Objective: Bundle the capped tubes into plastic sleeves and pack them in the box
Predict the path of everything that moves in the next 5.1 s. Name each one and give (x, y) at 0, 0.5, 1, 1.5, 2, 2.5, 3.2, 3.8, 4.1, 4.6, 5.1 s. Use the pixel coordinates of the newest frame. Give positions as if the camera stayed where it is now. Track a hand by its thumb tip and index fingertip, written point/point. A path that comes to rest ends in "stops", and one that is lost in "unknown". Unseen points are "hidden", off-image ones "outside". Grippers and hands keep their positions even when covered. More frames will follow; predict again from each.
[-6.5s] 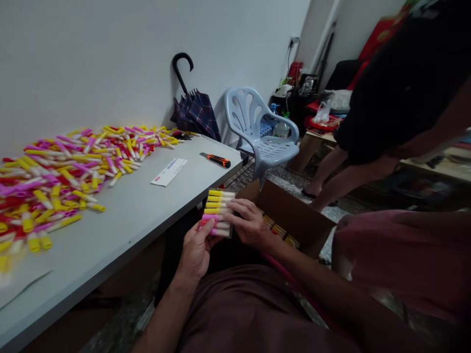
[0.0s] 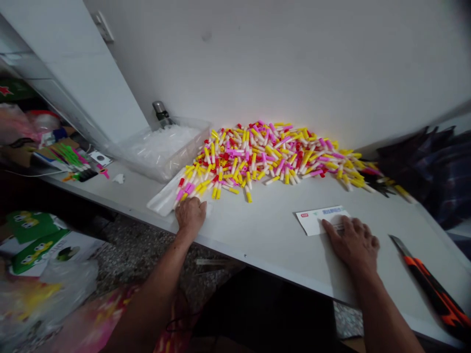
clear plastic sleeve: hidden (197, 190) (212, 142) (263, 227) (267, 222) (276, 227) (264, 221) (268, 222) stops
white printed card: (323, 220) (323, 220) (323, 220) (323, 220) (323, 220) (323, 220) (325, 226) (336, 239) (333, 246) (328, 243) (331, 245)
left hand: (203, 202)/(199, 206) (201, 187)/(197, 195) (209, 143)/(194, 143) (241, 229)/(237, 231) (266, 229)/(260, 230) (277, 225)/(276, 229) (279, 225)/(279, 229) (280, 226)/(280, 229) stops
right hand: (327, 221)/(339, 218) (327, 222)/(339, 219) (325, 223)/(337, 219) (304, 233)/(302, 222) (282, 236)/(280, 230) (287, 237)/(287, 226) (348, 219)/(355, 222) (383, 252)/(376, 256) (380, 261)/(373, 265) (370, 254)/(368, 261) (372, 257)/(373, 264)

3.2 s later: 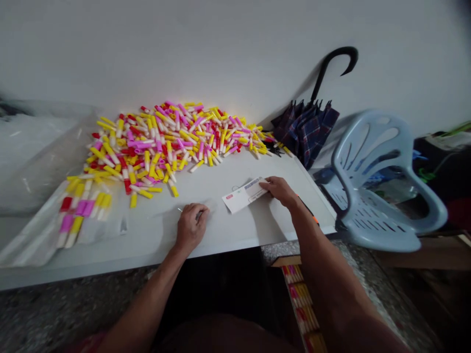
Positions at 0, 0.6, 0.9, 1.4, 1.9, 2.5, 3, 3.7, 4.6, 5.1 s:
white printed card: (246, 194) (249, 203) (249, 210) (245, 209) (248, 210) (250, 210) (247, 212) (247, 211) (240, 210) (215, 214)
right hand: (258, 183)/(264, 184) (274, 201)/(274, 205) (273, 209)/(273, 212) (268, 207)/(270, 211) (270, 208)/(273, 211) (271, 207)/(274, 211) (269, 210)/(273, 214) (269, 210)/(273, 216) (259, 208)/(264, 213) (232, 210)/(235, 214)

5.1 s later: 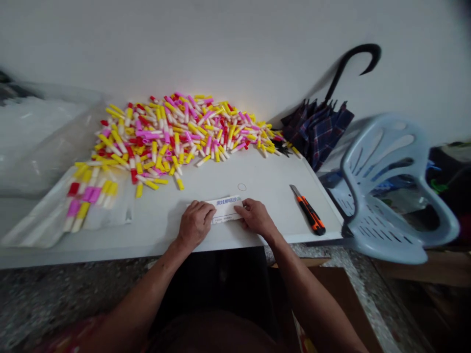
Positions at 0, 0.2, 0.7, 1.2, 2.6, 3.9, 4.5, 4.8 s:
clear plastic sleeve: (197, 213) (195, 217) (188, 222) (183, 219) (182, 215) (169, 222) (172, 220) (185, 216)
white printed card: (219, 210) (223, 214) (214, 218) (218, 213) (215, 212) stops
white tube with yellow cap: (179, 181) (179, 181) (177, 179) (237, 180) (217, 206) hidden hidden hidden
white tube with yellow cap: (160, 180) (160, 180) (160, 180) (160, 180) (160, 180) (160, 180) (222, 176) (232, 183)
right hand: (237, 208)/(239, 212) (241, 205)/(245, 207) (179, 184)/(185, 183) (240, 186)/(244, 185) (227, 213)/(230, 220) (187, 183)/(189, 181) (220, 170)/(219, 170) (229, 180)/(233, 175)

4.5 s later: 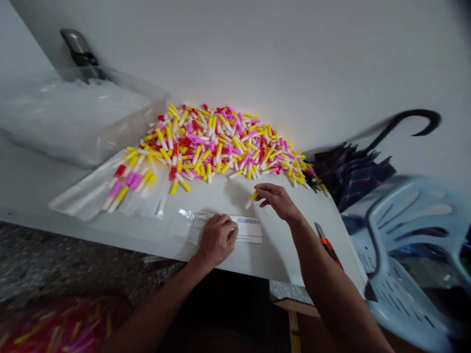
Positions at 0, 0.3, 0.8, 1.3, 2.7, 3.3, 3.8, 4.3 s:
clear plastic sleeve: (197, 226) (210, 225) (210, 225) (207, 224) (194, 227) (205, 225) (203, 223) (202, 223)
white printed card: (240, 228) (241, 226) (241, 223) (234, 221) (234, 225) (236, 224) (233, 225) (232, 223)
white tube with yellow cap: (255, 195) (259, 203) (260, 222) (241, 228) hidden hidden hidden hidden
white tube with yellow cap: (183, 182) (183, 182) (183, 182) (183, 182) (257, 208) (264, 206) (250, 226) (233, 220)
right hand: (255, 190)/(252, 188) (257, 200)/(260, 195) (267, 226)/(268, 229) (247, 230)/(243, 227) (262, 212)/(262, 215) (257, 210)/(261, 213) (255, 231)/(254, 236) (242, 233)/(241, 231)

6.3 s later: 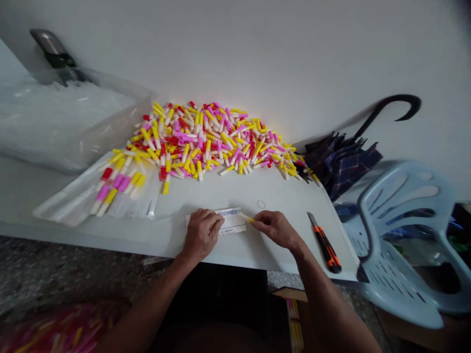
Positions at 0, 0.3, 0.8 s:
white tube with yellow cap: (248, 219) (225, 223) (222, 229)
right hand: (251, 221)/(253, 226) (231, 225)/(228, 228) (227, 230)/(223, 220)

